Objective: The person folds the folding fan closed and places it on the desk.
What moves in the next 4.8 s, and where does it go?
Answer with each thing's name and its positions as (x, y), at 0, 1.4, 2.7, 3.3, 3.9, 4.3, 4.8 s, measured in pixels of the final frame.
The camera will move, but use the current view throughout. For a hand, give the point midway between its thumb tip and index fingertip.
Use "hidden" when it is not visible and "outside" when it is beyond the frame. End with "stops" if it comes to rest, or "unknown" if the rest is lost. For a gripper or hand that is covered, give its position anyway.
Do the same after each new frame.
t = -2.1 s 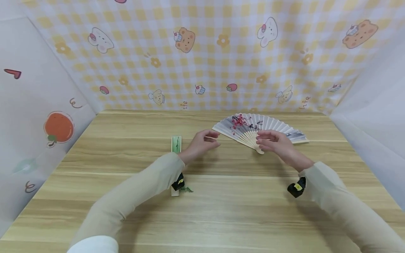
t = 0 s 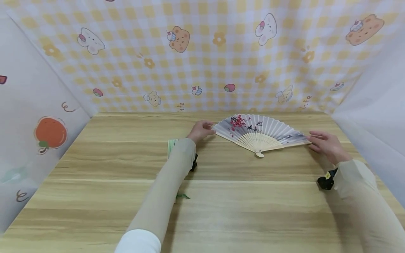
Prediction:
white folding fan with red blossoms: (258, 134) (258, 134) (260, 138) (260, 142) (258, 147) (259, 151) (258, 154)
left hand: (212, 128) (213, 129) (213, 135) (213, 137) (210, 143) (209, 147) (206, 150)
right hand: (308, 135) (303, 138) (307, 140) (306, 145) (308, 151) (308, 153) (309, 158)

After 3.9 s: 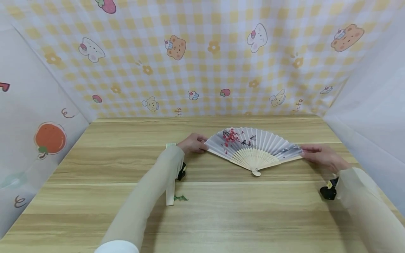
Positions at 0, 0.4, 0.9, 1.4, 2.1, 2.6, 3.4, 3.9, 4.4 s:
white folding fan with red blossoms: (253, 148) (253, 151) (253, 155) (251, 156) (251, 157) (251, 157) (250, 155) (247, 151) (245, 145)
left hand: (207, 145) (206, 149) (203, 153) (201, 154) (201, 155) (201, 154) (200, 155) (197, 152) (193, 148)
right hand: (301, 151) (300, 154) (302, 158) (302, 159) (301, 159) (303, 159) (303, 157) (300, 156) (299, 153)

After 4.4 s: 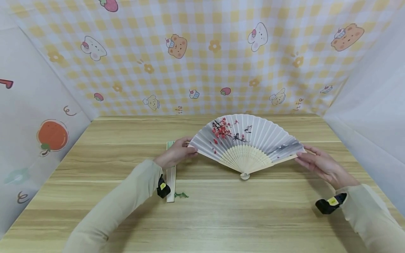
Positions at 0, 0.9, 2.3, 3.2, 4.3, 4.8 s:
white folding fan with red blossoms: (245, 143) (241, 135) (233, 129) (231, 137) (232, 142) (233, 145)
left hand: (194, 146) (187, 140) (175, 137) (176, 137) (180, 137) (183, 138)
right hand: (299, 152) (297, 142) (291, 132) (286, 131) (281, 131) (280, 130)

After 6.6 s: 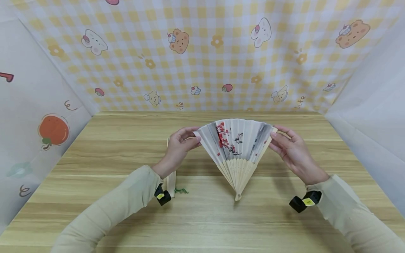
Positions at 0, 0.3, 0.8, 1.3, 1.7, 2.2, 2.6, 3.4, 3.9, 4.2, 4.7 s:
white folding fan with red blossoms: (237, 154) (236, 155) (237, 158) (238, 160) (238, 162) (238, 164) (238, 165) (238, 168) (239, 170) stops
left hand: (197, 134) (199, 134) (204, 133) (207, 133) (209, 133) (213, 133) (214, 134) (218, 136) (221, 137) stops
right hand: (273, 131) (271, 131) (268, 132) (266, 132) (264, 132) (261, 132) (259, 133) (257, 135) (256, 136) (255, 138) (252, 139)

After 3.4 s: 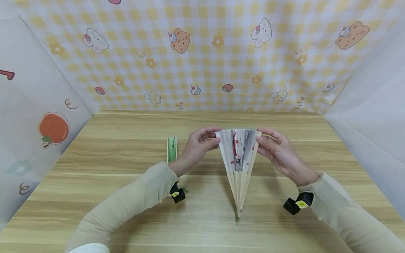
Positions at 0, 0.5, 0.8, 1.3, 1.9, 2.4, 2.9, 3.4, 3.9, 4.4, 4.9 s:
white folding fan with red blossoms: (239, 167) (239, 169) (239, 171) (238, 172) (239, 174) (237, 175) (236, 175) (235, 175) (234, 174) stops
left hand: (218, 135) (221, 136) (223, 136) (224, 137) (226, 138) (228, 139) stops
right hand: (258, 134) (256, 136) (255, 138) (253, 138) (252, 139) (249, 140) (247, 141) (247, 141) (247, 141) (246, 140) (243, 141)

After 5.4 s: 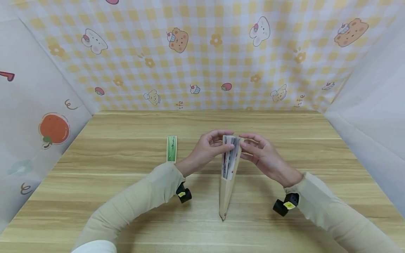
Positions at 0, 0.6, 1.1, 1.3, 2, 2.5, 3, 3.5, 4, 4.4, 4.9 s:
white folding fan with red blossoms: (228, 176) (228, 176) (227, 177) (226, 177) (228, 174) (223, 171) (217, 163) stops
left hand: (231, 140) (230, 140) (231, 140) (230, 140) (228, 139) (223, 136) (216, 130) (214, 132) (213, 137) stops
right hand: (240, 140) (239, 141) (237, 141) (236, 140) (236, 137) (228, 133) (220, 128) (217, 129) (215, 135) stops

